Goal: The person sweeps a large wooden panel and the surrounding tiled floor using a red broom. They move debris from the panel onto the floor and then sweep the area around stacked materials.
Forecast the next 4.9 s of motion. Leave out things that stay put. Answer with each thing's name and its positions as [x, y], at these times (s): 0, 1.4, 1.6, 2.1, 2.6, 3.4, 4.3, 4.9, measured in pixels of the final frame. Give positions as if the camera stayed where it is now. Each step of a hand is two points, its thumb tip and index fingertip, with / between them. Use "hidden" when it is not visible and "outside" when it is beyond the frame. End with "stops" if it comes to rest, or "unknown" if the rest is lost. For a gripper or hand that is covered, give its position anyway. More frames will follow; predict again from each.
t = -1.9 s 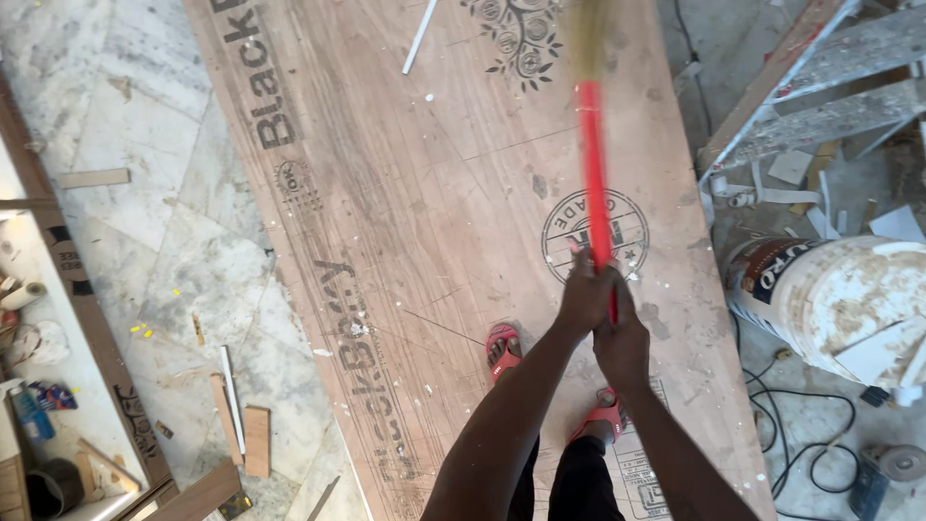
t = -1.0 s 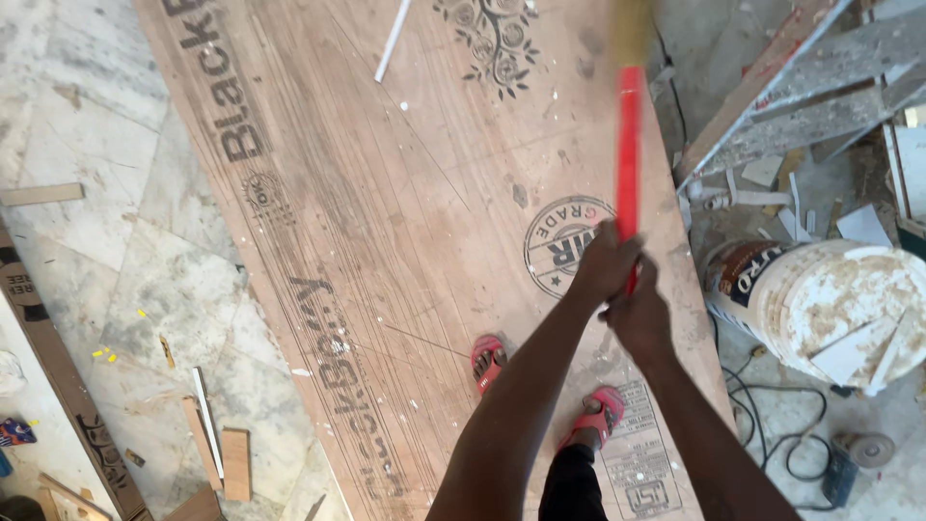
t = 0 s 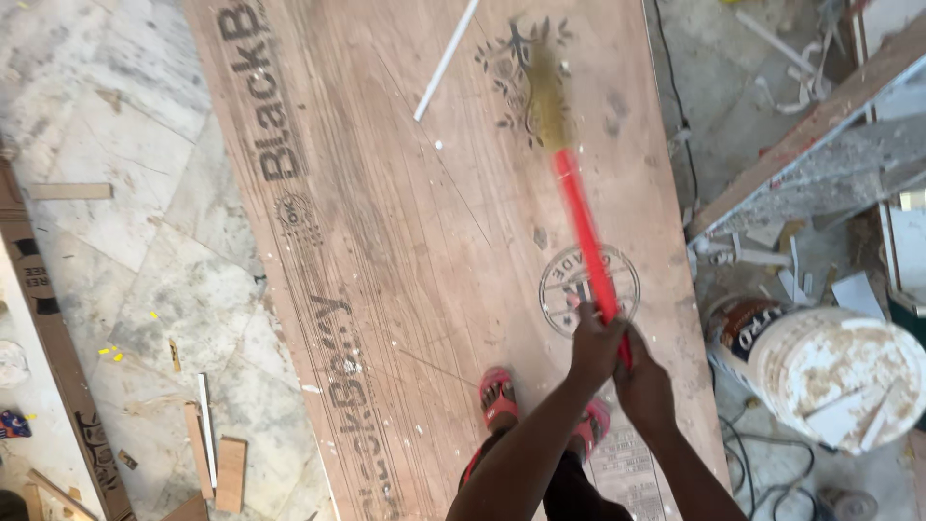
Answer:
red-handled grass broom: [572, 185] [472, 166] [464, 198] [726, 49] [407, 158] outside outside outside
pink pencil: hidden hidden hidden [665, 143] [648, 136] [621, 125] [586, 63] hidden
left hand: [621, 316]/[605, 309] [566, 224]/[574, 233] [541, 231]/[551, 236] [717, 157]/[685, 164] [510, 206]/[508, 210] [662, 146]/[640, 148] [626, 78]/[605, 87] [429, 70]/[435, 82]
right hand: [616, 356]/[631, 319] [610, 234]/[594, 205] [583, 231]/[566, 216] [690, 175]/[698, 163] [541, 218]/[528, 195] [622, 174]/[655, 149] [593, 101]/[608, 85] [465, 72]/[450, 51]

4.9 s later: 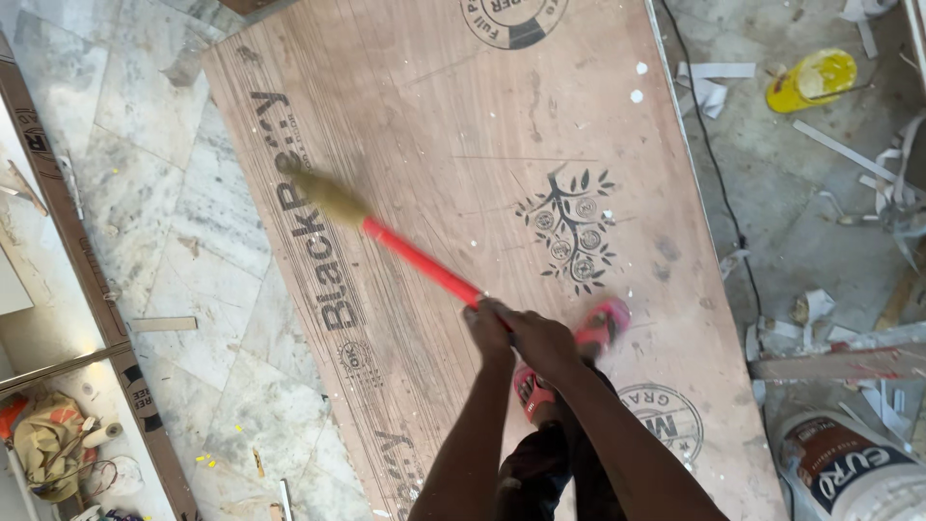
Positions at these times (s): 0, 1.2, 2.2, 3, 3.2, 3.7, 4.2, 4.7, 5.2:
red-handled grass broom: [394, 242] [419, 130] [598, 61] [600, 11] [626, 6] [329, 49] outside outside [691, 113]
pink pencil: hidden hidden hidden [563, 123] hidden hidden hidden [517, 66] [552, 193]
left hand: [480, 297]/[485, 302] [513, 218]/[509, 220] [612, 221]/[594, 224] [606, 136]/[584, 141] [609, 137]/[587, 139] [413, 120]/[419, 134] [570, 68]/[551, 80] [558, 74]/[535, 81] [612, 226]/[594, 218]
right hand: [516, 334]/[500, 308] [546, 251]/[534, 219] [596, 254]/[622, 214] [573, 155]/[592, 134] [572, 155]/[589, 138] [442, 148]/[429, 111] [538, 79]/[559, 68] [530, 89]/[549, 82] [567, 233]/[612, 219]

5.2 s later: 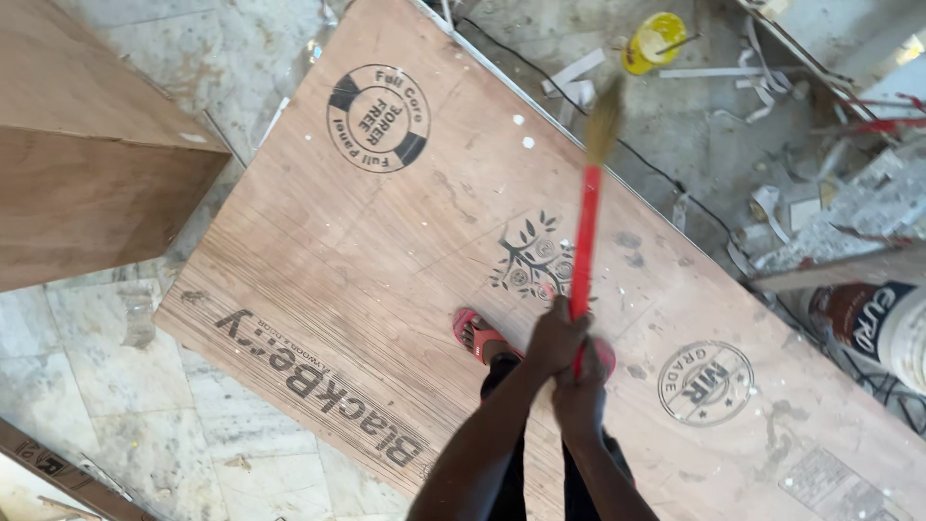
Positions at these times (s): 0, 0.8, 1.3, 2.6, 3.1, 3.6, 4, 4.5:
red-handled grass broom: [589, 200] [726, 358] [677, 372] [562, 149] [627, 141] outside outside outside
pink pencil: [521, 299] [681, 441] hidden hidden hidden hidden hidden hidden
left hand: [586, 313]/[566, 305] [722, 475]/[696, 460] [627, 441]/[605, 427] [622, 276]/[623, 279] [699, 165]/[714, 169] [567, 3]/[553, 42] [522, 5]/[542, 30] outside
right hand: [560, 357]/[586, 327] outside/[721, 502] [612, 491]/[636, 470] [645, 335]/[664, 292] [735, 166]/[728, 164] [583, 59]/outside outside outside

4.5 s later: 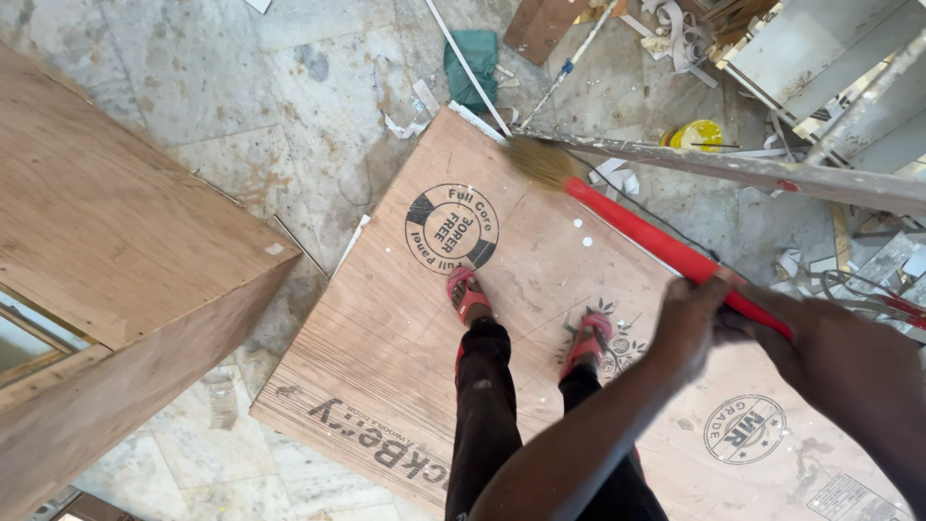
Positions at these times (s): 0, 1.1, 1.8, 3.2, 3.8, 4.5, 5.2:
red-handled grass broom: [608, 210] [797, 348] [455, 377] [252, 493] [272, 332] [246, 258] [186, 338]
left hand: [722, 272]/[738, 291] [830, 367]/[838, 372] [565, 390]/[564, 386] [296, 456]/[308, 453] [259, 269]/[262, 241] [236, 188]/[230, 158] [155, 229]/[162, 201]
right hand: [754, 335]/[744, 291] [883, 417]/[876, 403] [597, 424]/[580, 403] [305, 486]/[292, 467] [228, 314]/[229, 296] [178, 210]/[192, 205] [124, 249]/[121, 250]

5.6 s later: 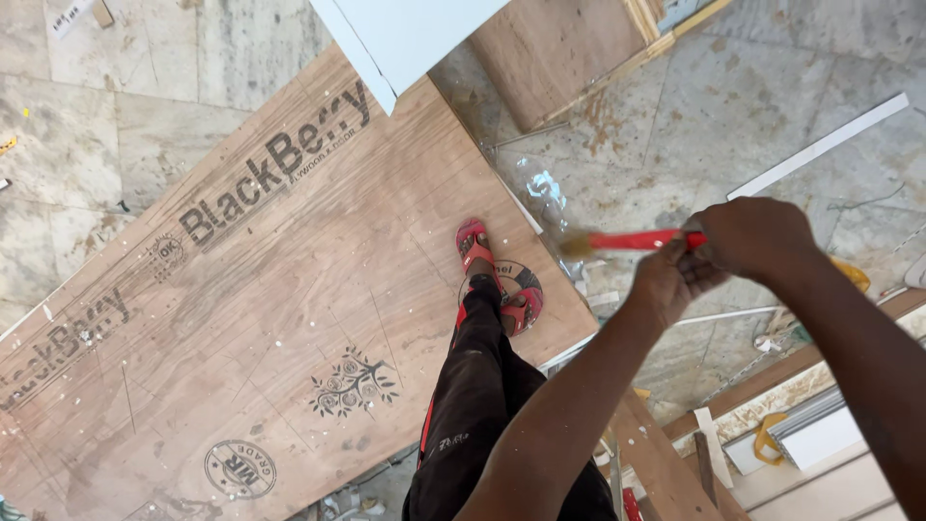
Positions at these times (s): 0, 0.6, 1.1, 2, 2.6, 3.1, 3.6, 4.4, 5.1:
red-handled grass broom: [615, 240] [627, 299] [829, 274] outside outside outside outside outside outside
pink pencil: hidden hidden hidden [725, 271] [849, 159] outside hidden hidden hidden
left hand: [677, 234]/[706, 241] [671, 316]/[690, 333] [798, 444]/[775, 420] [780, 305]/[734, 257] [921, 171]/[858, 159] outside outside outside outside
right hand: [705, 252]/[697, 238] [706, 339]/[706, 338] [749, 493]/[782, 478] [844, 418]/[820, 408] outside/[910, 290] outside outside outside outside

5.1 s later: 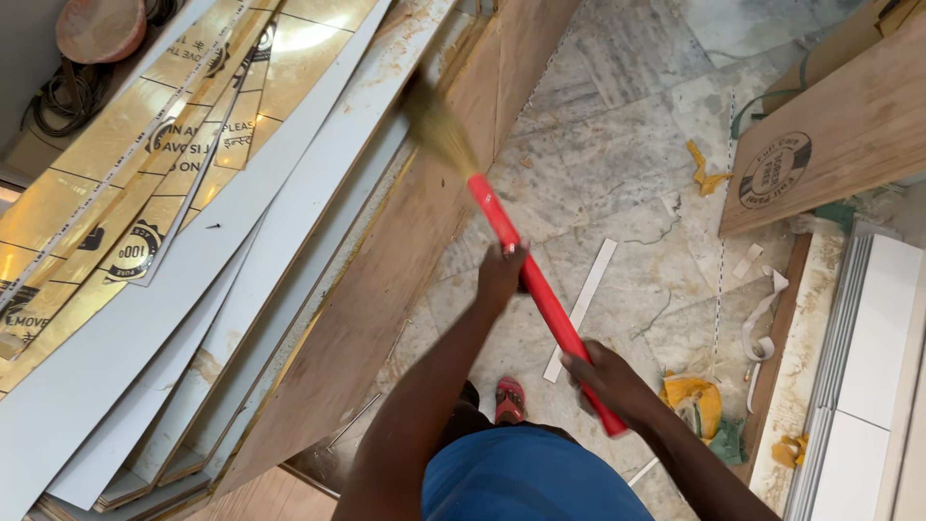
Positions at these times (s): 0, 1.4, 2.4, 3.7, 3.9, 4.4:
red-handled grass broom: [499, 221] [315, 293] [378, 177] [434, 133] [392, 141] [397, 118]
pink pencil: hidden [257, 332] [342, 200] [393, 147] [335, 186] [358, 145]
left hand: [528, 240]/[515, 254] [296, 376]/[286, 345] [351, 243]/[348, 217] [402, 211]/[402, 168] [355, 251]/[352, 198] [380, 206]/[376, 159]
right hand: [563, 356]/[573, 369] [524, 347]/[525, 349] [377, 186]/[375, 207] [445, 144]/[437, 160] [399, 171]/[395, 182] [403, 127]/[398, 147]

